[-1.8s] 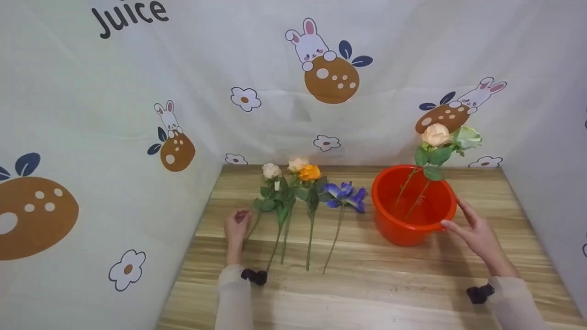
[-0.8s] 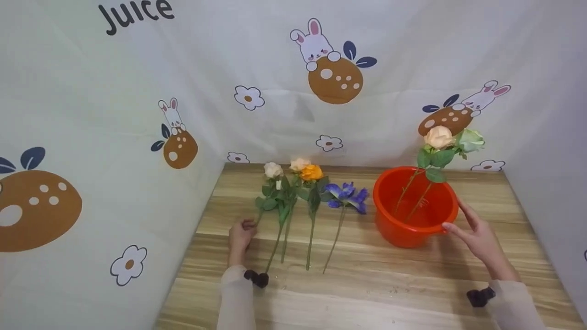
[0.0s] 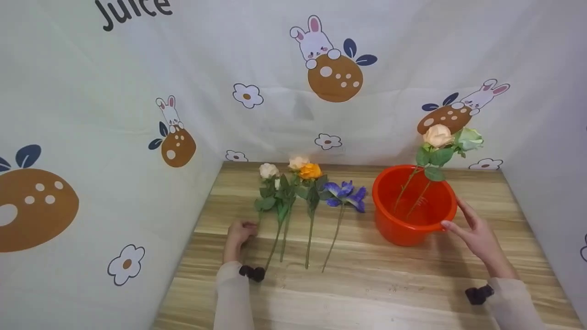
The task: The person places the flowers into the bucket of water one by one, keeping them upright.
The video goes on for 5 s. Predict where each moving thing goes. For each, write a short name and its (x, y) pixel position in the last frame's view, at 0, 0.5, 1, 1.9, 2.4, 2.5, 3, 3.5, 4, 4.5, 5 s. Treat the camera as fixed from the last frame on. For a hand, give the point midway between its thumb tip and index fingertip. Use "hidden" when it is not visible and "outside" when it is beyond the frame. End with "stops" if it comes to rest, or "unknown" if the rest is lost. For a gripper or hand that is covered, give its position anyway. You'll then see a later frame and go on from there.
cream rose with leafy stem: (262, 200) (260, 194) (260, 186) (267, 174) (277, 166) (279, 165) (288, 160) (305, 150) (319, 139) (332, 128) (349, 115)
left hand: (252, 231) (252, 221) (254, 215) (262, 206) (271, 200) (272, 199) (283, 193) (299, 183) (313, 174) (327, 164) (345, 152)

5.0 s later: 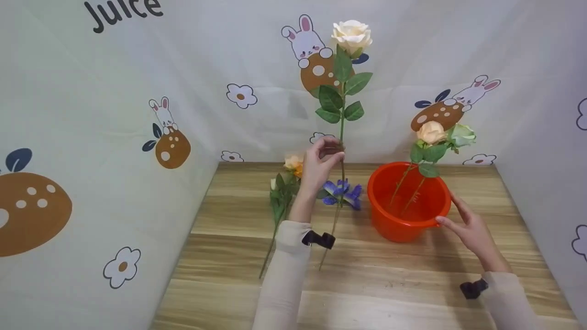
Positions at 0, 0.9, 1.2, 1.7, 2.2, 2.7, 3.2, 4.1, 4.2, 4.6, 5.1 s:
cream rose with leafy stem: (342, 114) (380, 107) (388, 116) (386, 133) (388, 144) (390, 148) (410, 153) stops
left hand: (338, 150) (377, 143) (382, 150) (381, 164) (384, 172) (386, 175) (387, 173) (335, 161) (327, 162) (297, 171) (271, 191)

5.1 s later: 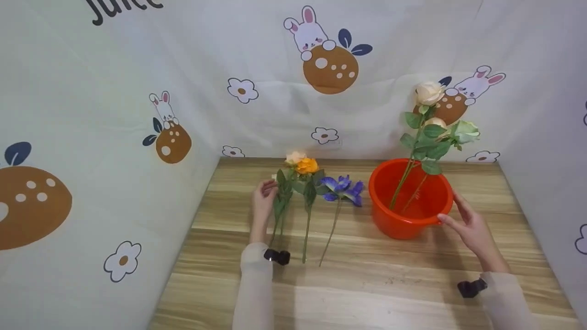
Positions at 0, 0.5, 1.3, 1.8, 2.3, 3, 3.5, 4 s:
white tulip: (277, 217) (277, 217) (270, 216) (253, 207) (250, 193) (254, 179) (264, 164) (286, 147)
left hand: (272, 187) (263, 213) (268, 226) (254, 217) (248, 202) (251, 187) (261, 174) (283, 156)

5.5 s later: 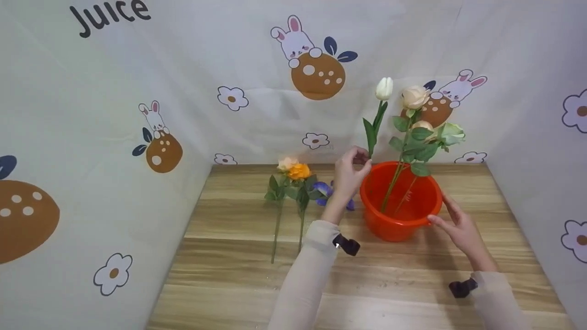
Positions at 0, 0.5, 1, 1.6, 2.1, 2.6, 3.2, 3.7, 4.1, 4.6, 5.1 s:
white tulip: (371, 154) (379, 166) (383, 171) (387, 174) stops
left hand: (366, 161) (374, 175) (376, 180) (378, 179) (369, 168) (349, 164) (313, 172) (286, 187) (276, 200) (273, 210) (275, 213)

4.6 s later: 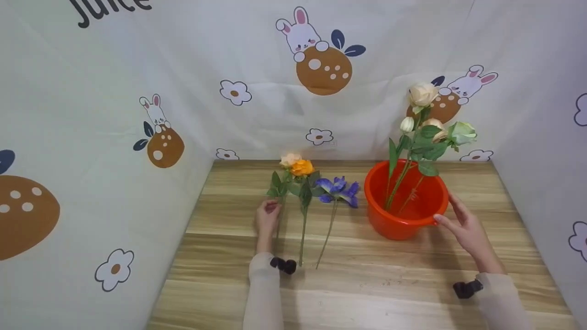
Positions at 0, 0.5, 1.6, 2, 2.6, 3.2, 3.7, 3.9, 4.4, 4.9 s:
peach rose with leafy stem: (283, 197) (283, 198) (283, 198) (278, 194) (275, 182) (280, 164) (294, 149) (301, 144) (320, 128) (346, 117)
left hand: (275, 207) (277, 210) (278, 210) (274, 206) (269, 195) (277, 179) (292, 167) (298, 162) (317, 149) (343, 141)

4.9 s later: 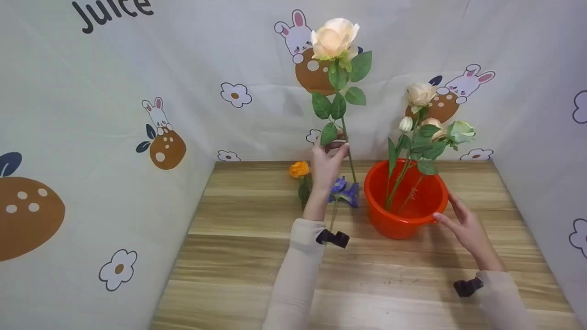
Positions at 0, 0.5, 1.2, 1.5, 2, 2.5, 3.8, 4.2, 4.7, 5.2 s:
peach rose with leafy stem: (342, 116) (363, 128) (365, 151) (371, 152) (374, 152) (384, 153) (381, 166) stops
left hand: (341, 141) (363, 146) (372, 163) (372, 167) (370, 169) (376, 171) (356, 177) (335, 182) (314, 190) (299, 201)

